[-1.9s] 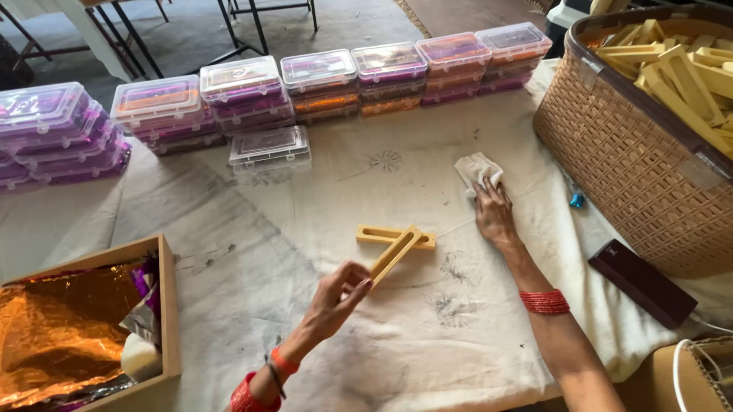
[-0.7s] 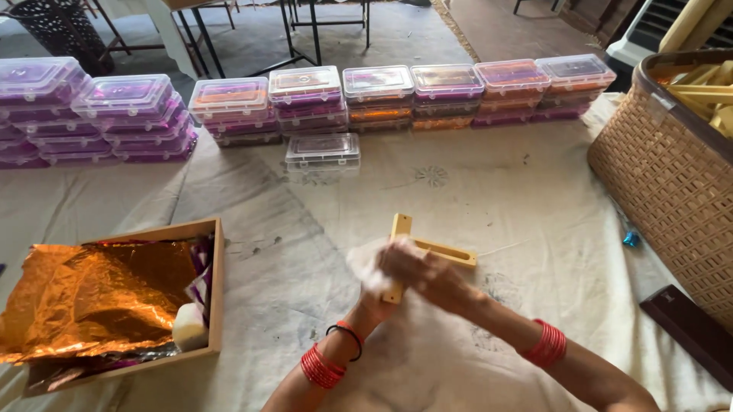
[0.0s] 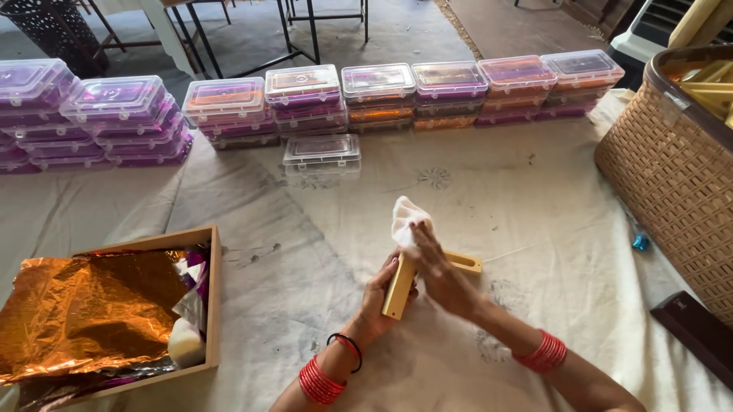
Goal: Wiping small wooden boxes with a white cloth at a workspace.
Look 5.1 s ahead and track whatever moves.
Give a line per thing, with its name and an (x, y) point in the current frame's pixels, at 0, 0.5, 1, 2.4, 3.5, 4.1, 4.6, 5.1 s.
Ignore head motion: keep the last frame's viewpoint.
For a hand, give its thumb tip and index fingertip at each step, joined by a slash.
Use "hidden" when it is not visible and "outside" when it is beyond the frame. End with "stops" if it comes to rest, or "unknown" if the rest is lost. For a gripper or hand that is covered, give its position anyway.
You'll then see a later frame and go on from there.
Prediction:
small slotted wooden box: (403, 278) (407, 283) (402, 284) (399, 273) (398, 259) (395, 258) (392, 260) (399, 257)
white cloth: (410, 224) (407, 243) (408, 242) (395, 268) (388, 276) (379, 294) (382, 289) (391, 279)
left hand: (394, 261)/(406, 247) (378, 256)/(413, 274) (363, 251)/(409, 251) (361, 249)/(410, 251) (417, 275)/(417, 273) (411, 289)/(405, 290) (383, 254)/(394, 245) (398, 259)/(408, 236)
right hand: (427, 260)/(404, 240) (410, 294)/(392, 275) (412, 278)/(402, 267) (424, 285)/(403, 275) (409, 299)/(392, 283) (390, 319)/(382, 298) (397, 309)/(383, 290) (405, 306)/(389, 283)

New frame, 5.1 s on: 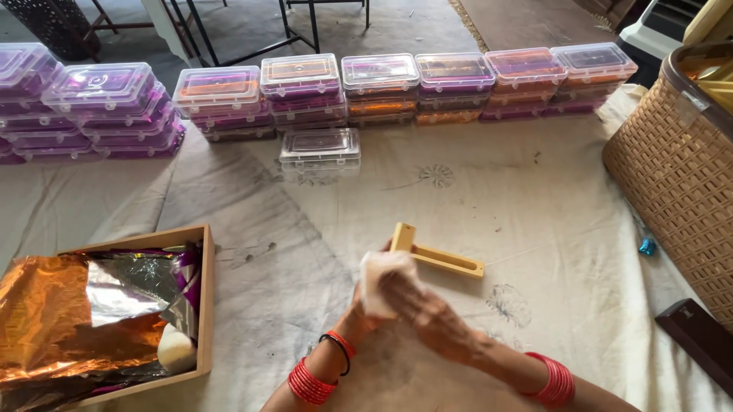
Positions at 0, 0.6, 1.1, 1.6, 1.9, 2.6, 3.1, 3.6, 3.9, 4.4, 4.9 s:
small slotted wooden box: (395, 259) (392, 264) (395, 272) (395, 281) (393, 267) (394, 286) (398, 286) (394, 287) (388, 262) (392, 275) (395, 285)
white cloth: (387, 282) (378, 299) (392, 271) (407, 251) (386, 284) (420, 237) (422, 236) (409, 244) (377, 293) (389, 266) (409, 244)
left hand: (395, 262)/(405, 236) (381, 255)/(392, 235) (366, 258)/(393, 236) (389, 260)/(399, 246) (389, 254)/(396, 233) (391, 263)/(400, 257) (395, 264)/(403, 259) (393, 266)/(400, 263) (385, 260)/(390, 240) (396, 270)/(399, 255) (393, 264)/(401, 261)
right hand: (401, 309)/(385, 286) (402, 305)/(382, 291) (407, 286)/(398, 274) (416, 283)/(400, 269) (398, 324)/(375, 311) (428, 270)/(417, 245) (426, 277)/(412, 256) (420, 276)/(408, 256) (395, 302)/(380, 299) (403, 303)/(385, 296) (424, 275)/(399, 265)

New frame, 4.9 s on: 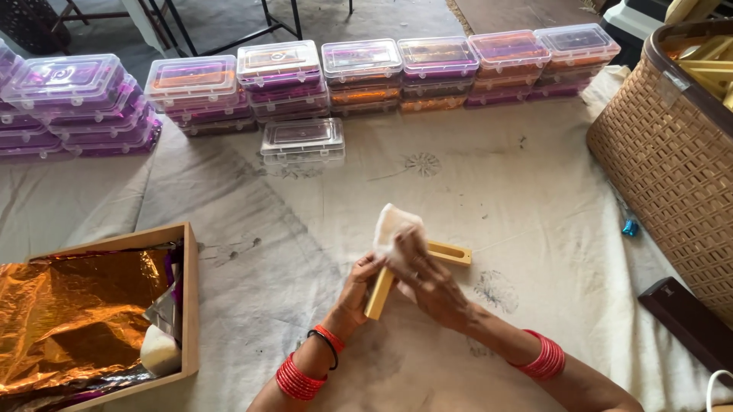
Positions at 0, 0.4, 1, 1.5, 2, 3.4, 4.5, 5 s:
small slotted wooden box: (386, 276) (386, 242) (395, 274) (396, 274) (389, 269) (383, 249) (388, 249) (383, 257)
white cloth: (399, 235) (372, 276) (409, 233) (413, 230) (412, 224) (369, 283) (375, 274) (365, 295)
left hand: (383, 256)/(391, 253) (373, 256)/(385, 239) (390, 261)/(398, 253) (388, 261)/(403, 255) (377, 254)/(394, 252) (398, 288)/(398, 273) (391, 269)/(401, 263) (371, 249)/(388, 248)
right hand: (415, 265)/(389, 256) (390, 311)/(367, 307) (389, 305)/(364, 303) (426, 255)/(409, 235) (414, 255)/(405, 232) (388, 305)/(365, 297) (389, 296)/(365, 297) (385, 316)/(361, 309)

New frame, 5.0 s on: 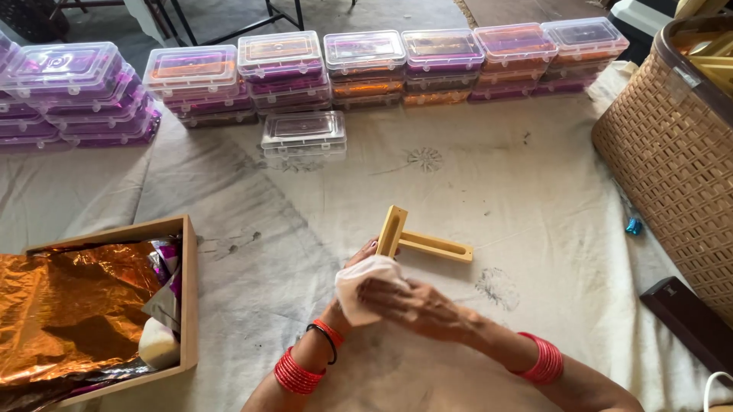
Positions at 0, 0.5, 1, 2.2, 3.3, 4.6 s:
small slotted wooden box: (385, 251) (386, 251) (392, 251) (388, 245) (385, 244) (392, 271)
white cloth: (366, 288) (369, 290) (373, 284) (375, 272) (370, 278) (410, 227)
left hand: (372, 242)/(390, 242) (373, 244)/(393, 250) (379, 244)/(393, 234) (406, 262)/(402, 258) (379, 249)/(388, 243) (389, 255)/(399, 253)
right hand: (386, 310)/(362, 302) (385, 300)/(364, 298) (387, 301)/(368, 300) (387, 298)/(368, 294) (388, 304)/(365, 296) (411, 260)/(400, 240)

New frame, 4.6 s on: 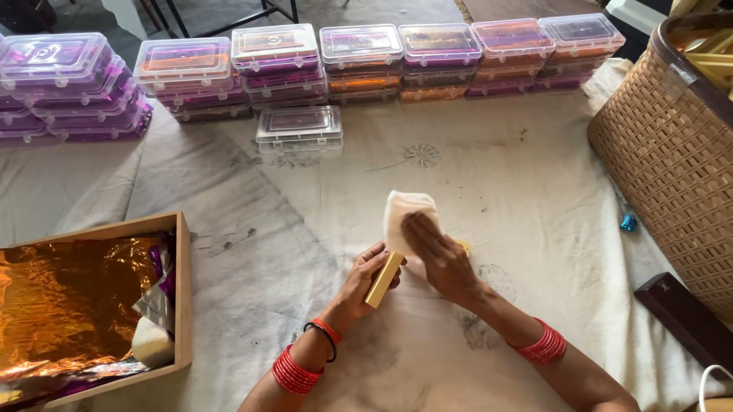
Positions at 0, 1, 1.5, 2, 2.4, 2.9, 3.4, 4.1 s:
small slotted wooden box: (391, 267) (387, 242) (388, 244) (395, 244) (386, 267) stops
white cloth: (409, 222) (369, 273) (367, 280) (375, 267) (403, 220) stops
left hand: (387, 250)/(397, 249) (375, 244)/(390, 244) (387, 266)/(399, 255) (408, 272)/(407, 259) (386, 253)/(398, 245) (376, 250)/(390, 242) stops
right hand: (410, 256)/(398, 235) (384, 298)/(365, 292) (383, 297)/(366, 290) (395, 274)/(381, 269) (380, 310)/(355, 303) (414, 254)/(395, 233) (386, 290)/(369, 285) (417, 253)/(399, 236)

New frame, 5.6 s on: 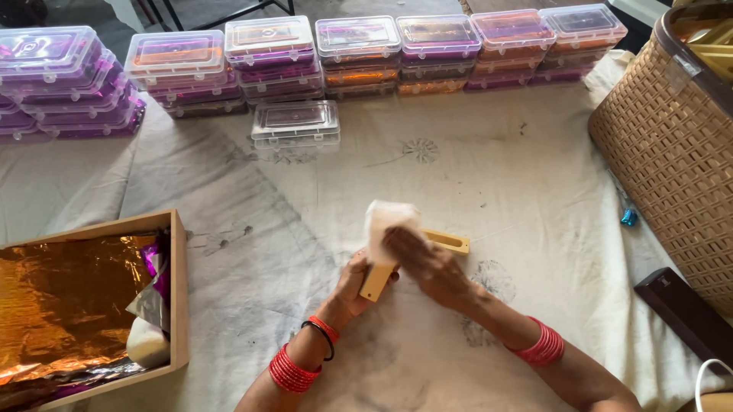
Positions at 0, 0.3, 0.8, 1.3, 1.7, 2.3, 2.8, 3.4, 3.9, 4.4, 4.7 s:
small slotted wooden box: (385, 261) (384, 244) (385, 250) (387, 262) (387, 261) (398, 261) (379, 250) (384, 254) (399, 273) (396, 267) (394, 244)
white cloth: (392, 230) (377, 254) (392, 237) (403, 221) (391, 230) (445, 206) (435, 226) (430, 235) (402, 273) (403, 278) (381, 301)
left hand: (372, 248)/(387, 246) (362, 241)/(388, 243) (367, 234)/(391, 235) (372, 236)/(395, 247) (377, 247)/(389, 245) (389, 244)/(406, 245) (373, 240)/(385, 235) (378, 242)/(395, 237) (393, 254)/(409, 248) (391, 253)/(401, 249) (396, 259)/(397, 241)
right hand: (406, 261)/(387, 242) (391, 269)/(378, 258) (398, 271)/(386, 255) (402, 266)/(389, 250) (400, 265)/(389, 242) (421, 257)/(405, 231) (409, 247)/(424, 207) (446, 213)/(448, 211) (406, 264)/(396, 227) (402, 268)/(406, 231) (409, 265)/(413, 231)

